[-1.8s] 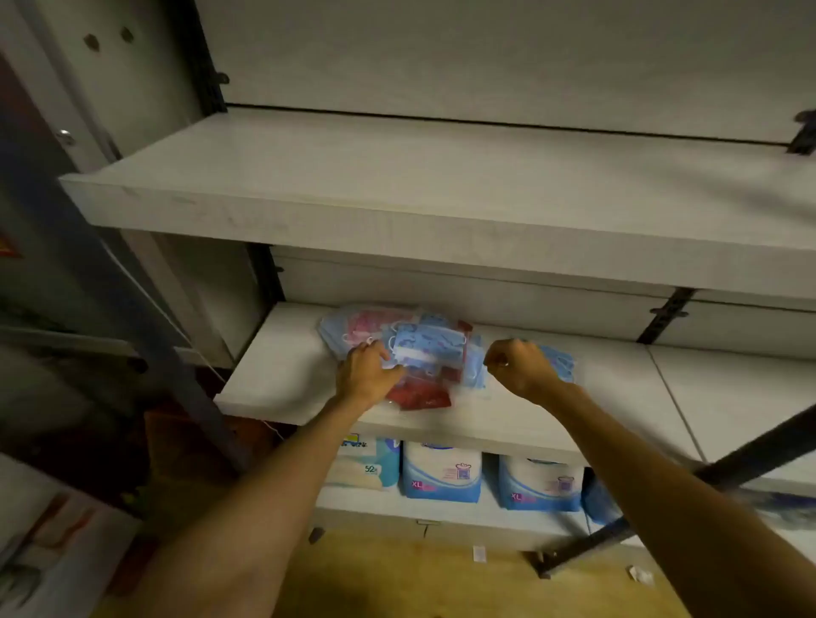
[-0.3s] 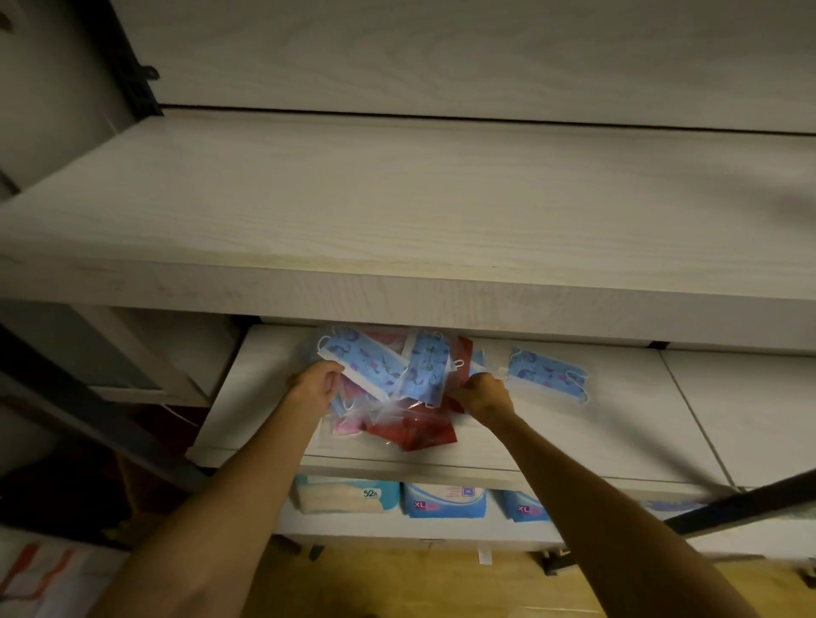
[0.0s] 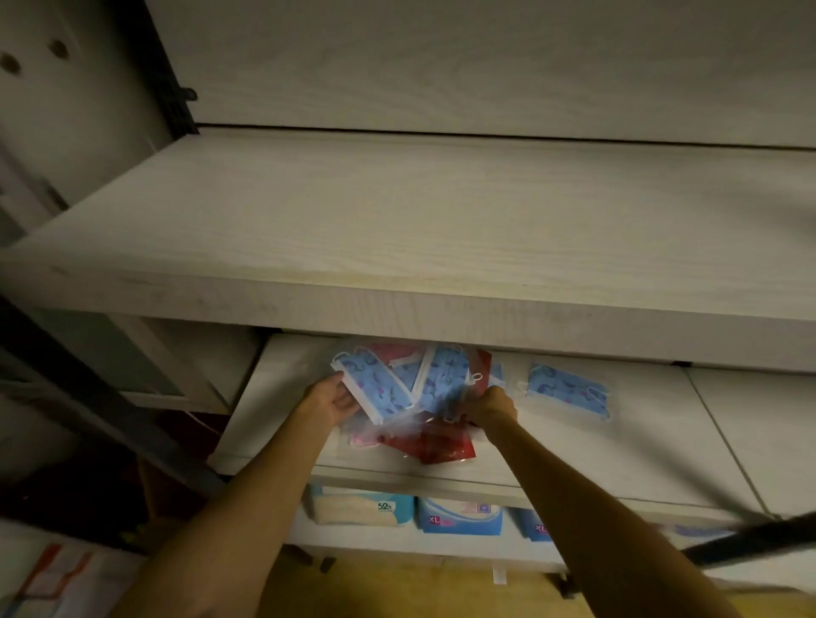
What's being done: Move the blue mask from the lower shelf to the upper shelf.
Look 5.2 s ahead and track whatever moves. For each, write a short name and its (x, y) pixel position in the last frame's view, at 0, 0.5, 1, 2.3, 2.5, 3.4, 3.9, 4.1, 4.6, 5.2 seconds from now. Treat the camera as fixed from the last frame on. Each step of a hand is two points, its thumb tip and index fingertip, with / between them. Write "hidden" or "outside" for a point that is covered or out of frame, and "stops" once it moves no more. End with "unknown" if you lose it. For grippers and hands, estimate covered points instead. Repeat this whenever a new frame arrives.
blue patterned mask in clear wrapper: (375, 385) (379, 387) (444, 410) outside outside outside outside outside outside outside
blue patterned mask in clear wrapper: (444, 380) (473, 383) (540, 410) outside outside outside outside outside hidden hidden
left hand: (353, 375)/(360, 378) (366, 397)/(366, 375) (416, 423)/(424, 405) outside outside outside outside outside outside outside
right hand: (454, 395)/(472, 407) (492, 404)/(491, 400) (554, 449)/(556, 433) outside outside outside outside outside outside outside

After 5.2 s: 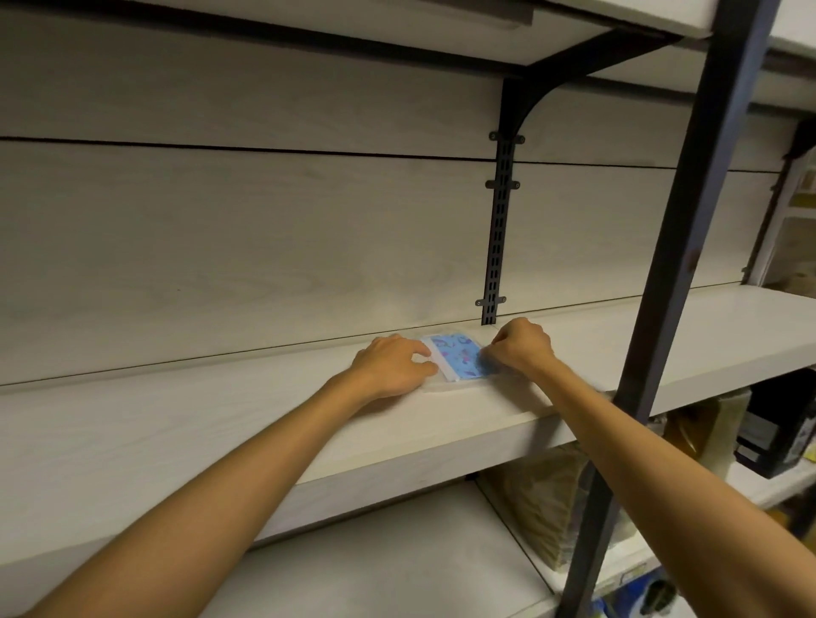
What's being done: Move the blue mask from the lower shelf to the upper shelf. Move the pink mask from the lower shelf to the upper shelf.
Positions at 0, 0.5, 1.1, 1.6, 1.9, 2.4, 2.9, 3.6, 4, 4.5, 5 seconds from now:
left hand: (435, 362)/(429, 349) (263, 376)/(269, 348) outside unknown
right hand: (483, 353)/(492, 353) (338, 354)/(341, 348) outside unknown

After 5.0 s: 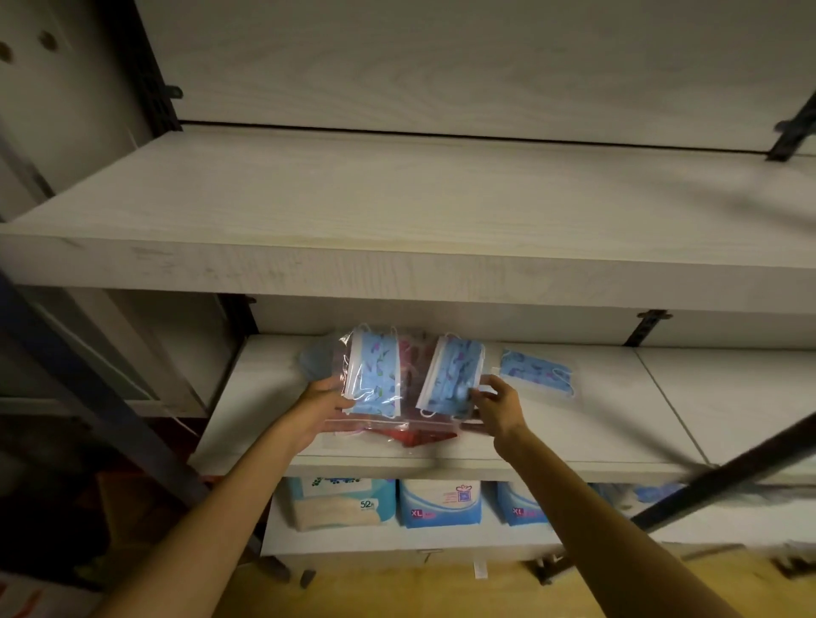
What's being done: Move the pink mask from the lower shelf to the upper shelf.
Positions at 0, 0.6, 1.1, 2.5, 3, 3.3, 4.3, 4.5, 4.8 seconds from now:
blue patterned mask in clear wrapper: (375, 373) (533, 432) outside outside outside outside outside outside outside
blue patterned mask in clear wrapper: (453, 376) (612, 440) outside outside outside outside hidden hidden hidden
left hand: (353, 406)/(356, 386) (498, 472)/(506, 450) outside outside outside outside outside outside outside
right hand: (469, 392)/(472, 384) (662, 465)/(647, 461) outside outside outside outside outside outside outside

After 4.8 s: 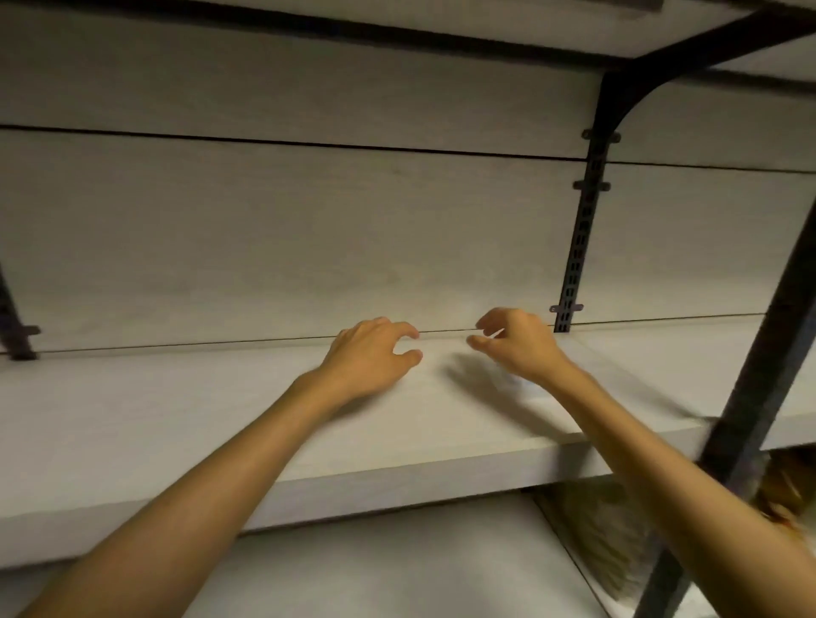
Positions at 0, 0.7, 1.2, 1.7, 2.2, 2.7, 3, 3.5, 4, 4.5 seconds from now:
left hand: (419, 349)/(418, 332) outside outside outside outside outside outside outside outside outside
right hand: (469, 335)/(478, 327) outside outside outside outside outside outside outside outside outside

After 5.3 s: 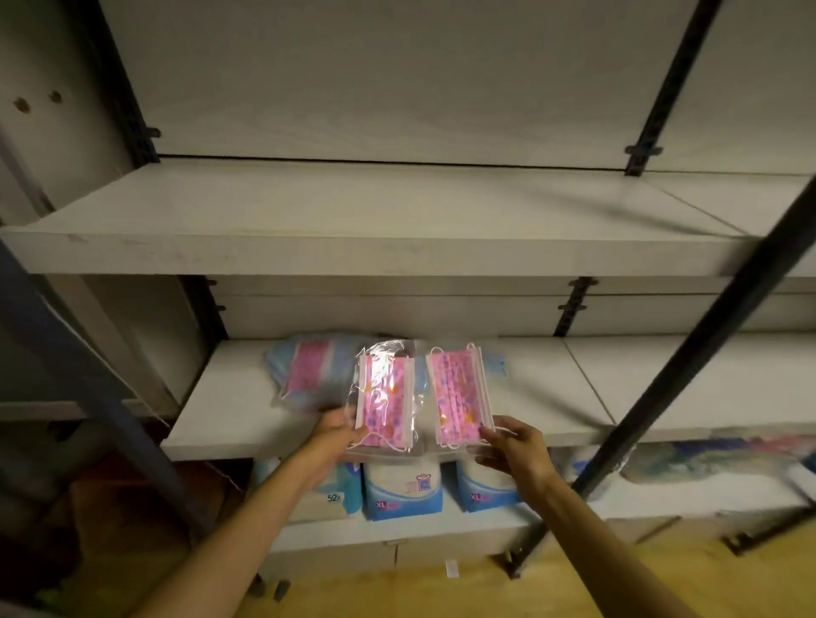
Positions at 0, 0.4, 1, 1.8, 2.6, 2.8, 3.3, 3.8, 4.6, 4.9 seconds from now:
pink patterned mask in clear wrapper: (385, 400) (523, 465) outside outside outside outside outside outside outside outside
pink patterned mask in clear wrapper: (459, 395) (623, 478) outside outside outside outside hidden hidden hidden hidden
left hand: (370, 433)/(374, 418) (505, 507)/(513, 479) outside outside outside outside outside outside outside outside
right hand: (486, 430)/(478, 427) (654, 531)/(643, 523) outside outside outside outside outside outside outside outside

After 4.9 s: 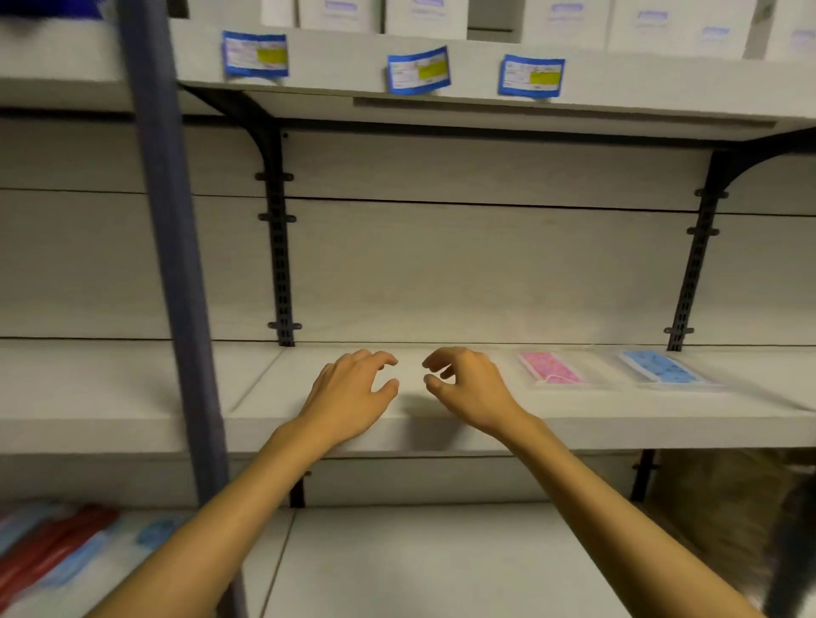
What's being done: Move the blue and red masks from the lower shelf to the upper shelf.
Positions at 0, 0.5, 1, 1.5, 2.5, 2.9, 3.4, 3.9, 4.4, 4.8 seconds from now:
plain blue mask in clear wrapper: outside outside outside outside outside outside outside (12, 543) (25, 568) outside
left hand: (397, 375)/(396, 357) (133, 482)/(154, 446) outside outside outside outside outside outside outside outside
right hand: (428, 375)/(424, 365) (188, 465)/(193, 449) outside/(0, 509) outside outside outside outside outside outside outside

